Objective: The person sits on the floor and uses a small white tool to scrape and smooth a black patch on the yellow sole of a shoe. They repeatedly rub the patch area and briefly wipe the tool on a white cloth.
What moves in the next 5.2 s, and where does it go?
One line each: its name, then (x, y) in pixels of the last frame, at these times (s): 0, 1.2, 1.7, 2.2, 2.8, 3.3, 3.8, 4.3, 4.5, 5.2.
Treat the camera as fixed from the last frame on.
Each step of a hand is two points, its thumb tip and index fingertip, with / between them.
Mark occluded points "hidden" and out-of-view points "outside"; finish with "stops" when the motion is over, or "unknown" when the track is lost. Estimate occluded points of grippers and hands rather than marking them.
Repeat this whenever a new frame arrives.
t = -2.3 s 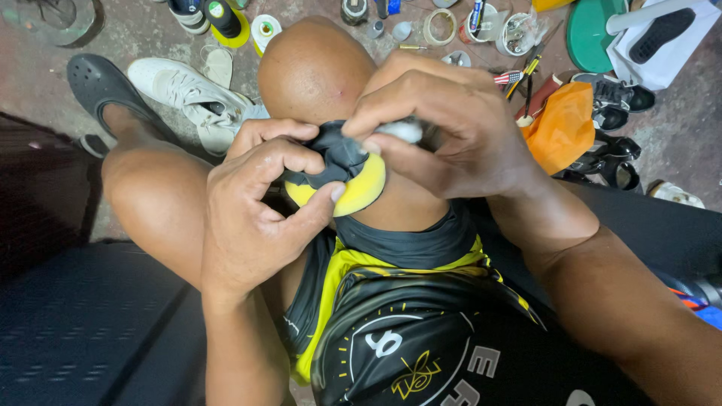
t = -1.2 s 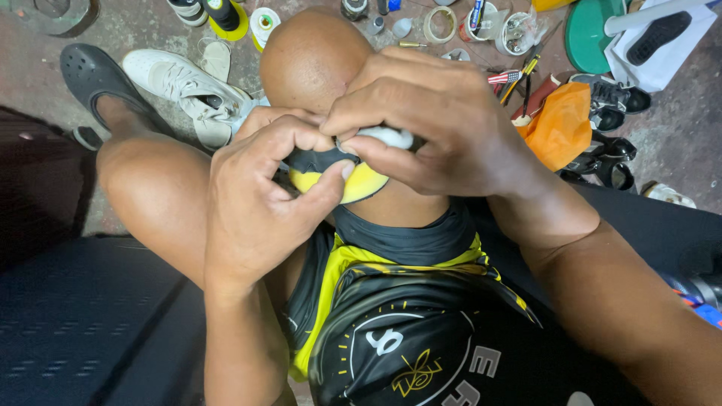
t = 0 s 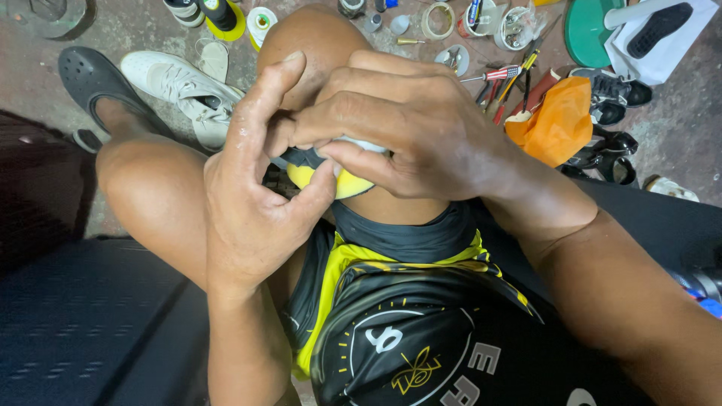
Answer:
yellow foam pad with black fabric: (328, 169) (362, 160) (365, 160) (357, 162) (356, 164) (360, 168) (347, 161) (339, 166) (333, 169) (347, 171)
small white wad: (363, 144) (414, 88) (403, 104) (416, 104) (416, 115) (417, 124) (413, 106) (387, 126) (375, 142) (391, 118)
left hand: (330, 168)/(277, 67) (346, 173)/(342, 97) (347, 171)/(344, 106) (336, 163)/(332, 103) (335, 164)/(327, 104) (357, 177)/(340, 138) (344, 169)/(330, 149) (342, 164)/(329, 144) (338, 163)/(325, 143) (331, 175)/(314, 163)
right hand: (330, 152)/(311, 131) (365, 95)/(360, 79) (368, 115)/(363, 104) (374, 121)/(366, 110) (376, 139)/(365, 127) (374, 149)/(365, 134) (365, 125)/(367, 112) (351, 141)/(341, 129) (343, 157)/(330, 138) (354, 134)/(351, 123)

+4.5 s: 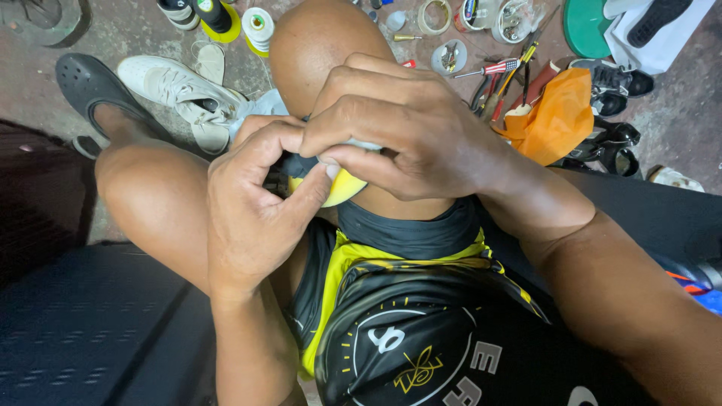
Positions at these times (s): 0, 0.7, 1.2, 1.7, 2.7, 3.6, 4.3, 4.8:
yellow foam pad with black fabric: (324, 173) (337, 174) (331, 182) (325, 181) (332, 172) (318, 163) (304, 170) (301, 176)
small white wad: (363, 144) (377, 120) (369, 144) (367, 145) (383, 122) (371, 115) hidden hidden
left hand: (329, 166)/(315, 147) (322, 178)/(304, 167) (324, 172)/(292, 114) (320, 174)/(276, 98) (307, 181)/(282, 124) (316, 173)/(303, 157) (311, 164)/(294, 145) (306, 163)/(294, 144)
right hand: (332, 160)/(318, 141) (342, 137)/(337, 126) (325, 151)/(311, 137) (325, 159)/(308, 139) (344, 150)/(334, 131) (334, 134)/(329, 123) (309, 158)/(287, 146) (301, 164)/(281, 153)

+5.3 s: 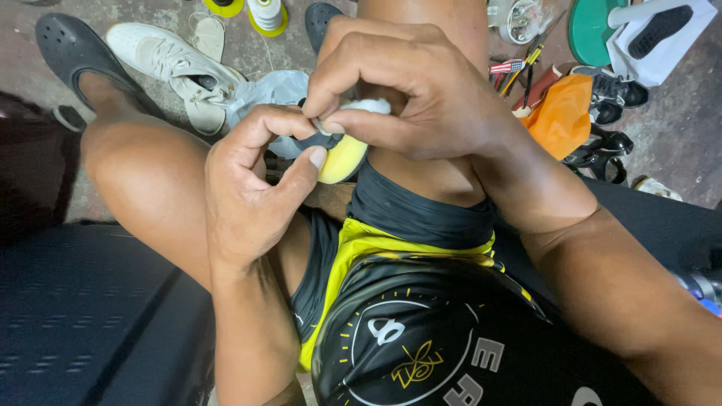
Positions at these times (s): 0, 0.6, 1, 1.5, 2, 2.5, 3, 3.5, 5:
yellow foam pad with black fabric: (333, 150) (331, 155) (320, 151) (315, 153) (315, 163) (316, 172) (315, 170) (310, 172) (319, 172)
small white wad: (369, 107) (372, 111) (369, 103) (368, 126) (366, 127) (339, 138) (341, 131) hidden (365, 120)
left hand: (318, 154)/(309, 136) (314, 159)/(298, 156) (310, 152)/(288, 130) (303, 148)/(278, 125) (313, 154)/(280, 127) (319, 152)/(279, 119) (320, 153)/(276, 115) (315, 151)/(276, 104) (321, 154)/(280, 119)
right hand: (337, 131)/(325, 112) (340, 118)/(322, 104) (331, 111)/(324, 96) (325, 128)/(314, 115) (331, 130)/(316, 119) (309, 159)/(297, 137) (313, 151)/(306, 134) (301, 156)/(286, 144) (326, 135)/(317, 116)

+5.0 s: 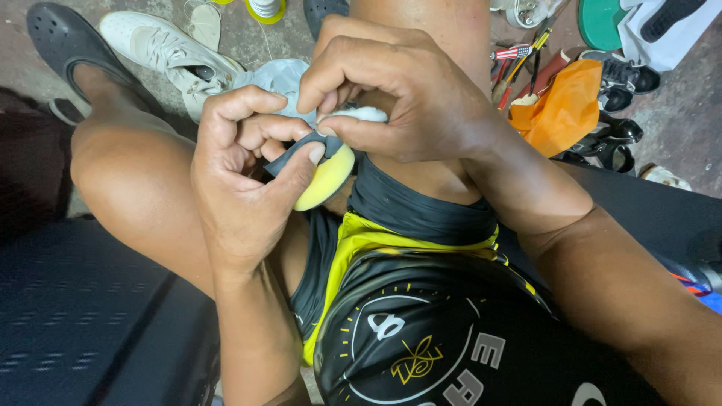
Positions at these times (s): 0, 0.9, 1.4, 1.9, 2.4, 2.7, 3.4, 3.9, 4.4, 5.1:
yellow foam pad with black fabric: (316, 168) (307, 160) (307, 160) (312, 160) (314, 162) (309, 169) (278, 128) (212, 77) (258, 122) (257, 119)
small white wad: (362, 114) (353, 116) (359, 120) (360, 120) (366, 112) (349, 135) (328, 80) (320, 68) (310, 53) (310, 54)
left hand: (317, 149)/(275, 113) (309, 142)/(265, 107) (308, 140)/(266, 112) (315, 143)/(277, 114) (316, 147)/(275, 116) (318, 146)/(285, 107) (283, 104)/(240, 34) (211, 49)/outside (262, 110)/(205, 25) (263, 106)/(201, 21)
right hand: (322, 129)/(312, 110) (310, 133)/(297, 110) (325, 130)/(297, 103) (326, 133)/(296, 116) (335, 122)/(312, 102) (315, 144)/(294, 120) (288, 89)/(251, 61) (196, 20)/outside (261, 68)/(203, 28) (271, 69)/(211, 36)

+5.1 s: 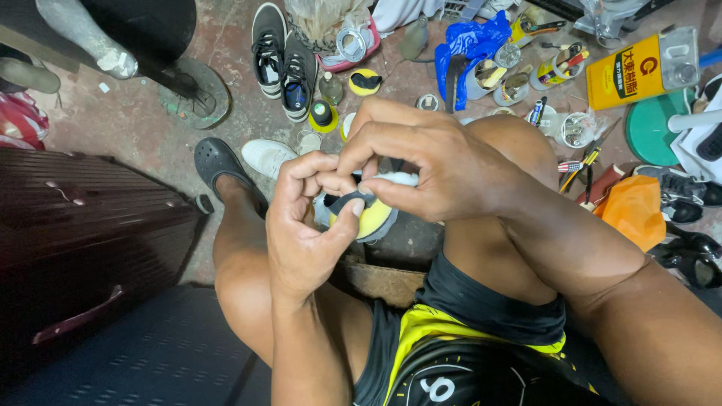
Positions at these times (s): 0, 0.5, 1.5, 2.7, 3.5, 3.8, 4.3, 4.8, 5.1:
yellow foam pad with black fabric: (359, 212) (356, 211) (352, 197) (358, 196) (347, 202) (352, 199) (329, 192) (331, 196) (341, 199)
small white wad: (397, 178) (394, 179) (395, 172) (400, 165) (393, 164) (397, 157) (401, 181) (399, 169) (377, 166)
left hand: (359, 204)/(333, 158) (357, 204)/(330, 161) (350, 197)/(327, 155) (344, 198)/(318, 161) (337, 197)/(314, 158) (335, 199)/(318, 170) (308, 190)/(291, 168) (330, 184)/(296, 160) (342, 187)/(300, 143)
right hand: (372, 185)/(347, 171) (367, 190)/(343, 173) (366, 180)/(341, 168) (361, 176)/(346, 163) (359, 172)/(344, 160) (362, 166)/(343, 153) (376, 193)/(351, 185) (372, 175)/(355, 166) (349, 179)/(338, 164)

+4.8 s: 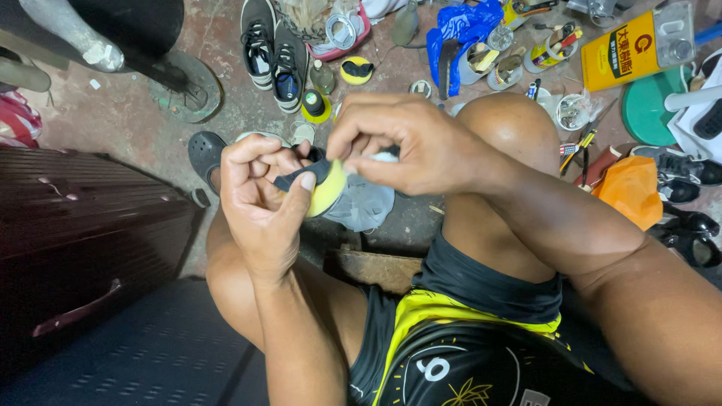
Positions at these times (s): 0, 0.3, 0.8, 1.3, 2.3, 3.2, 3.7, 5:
yellow foam pad with black fabric: (316, 186) (326, 189) (327, 191) (325, 187) (325, 174) (336, 183) (334, 190) (330, 187)
small white wad: (384, 157) (360, 153) (357, 155) (357, 158) hidden (370, 159) (370, 161) hidden
left hand: (315, 174)/(279, 150) (328, 177)/(282, 133) (323, 180)/(282, 134) (327, 174)/(265, 116) (315, 182)/(241, 122) (335, 190)/(278, 116) (336, 190)/(299, 121) (324, 188)/(285, 119)
right hand: (357, 164)/(338, 155) (332, 167)/(320, 153) (323, 169)/(311, 150) (332, 167)/(311, 148) (349, 154)/(327, 133) (347, 171)/(320, 158) (347, 171)/(321, 156) (343, 157)/(314, 136)

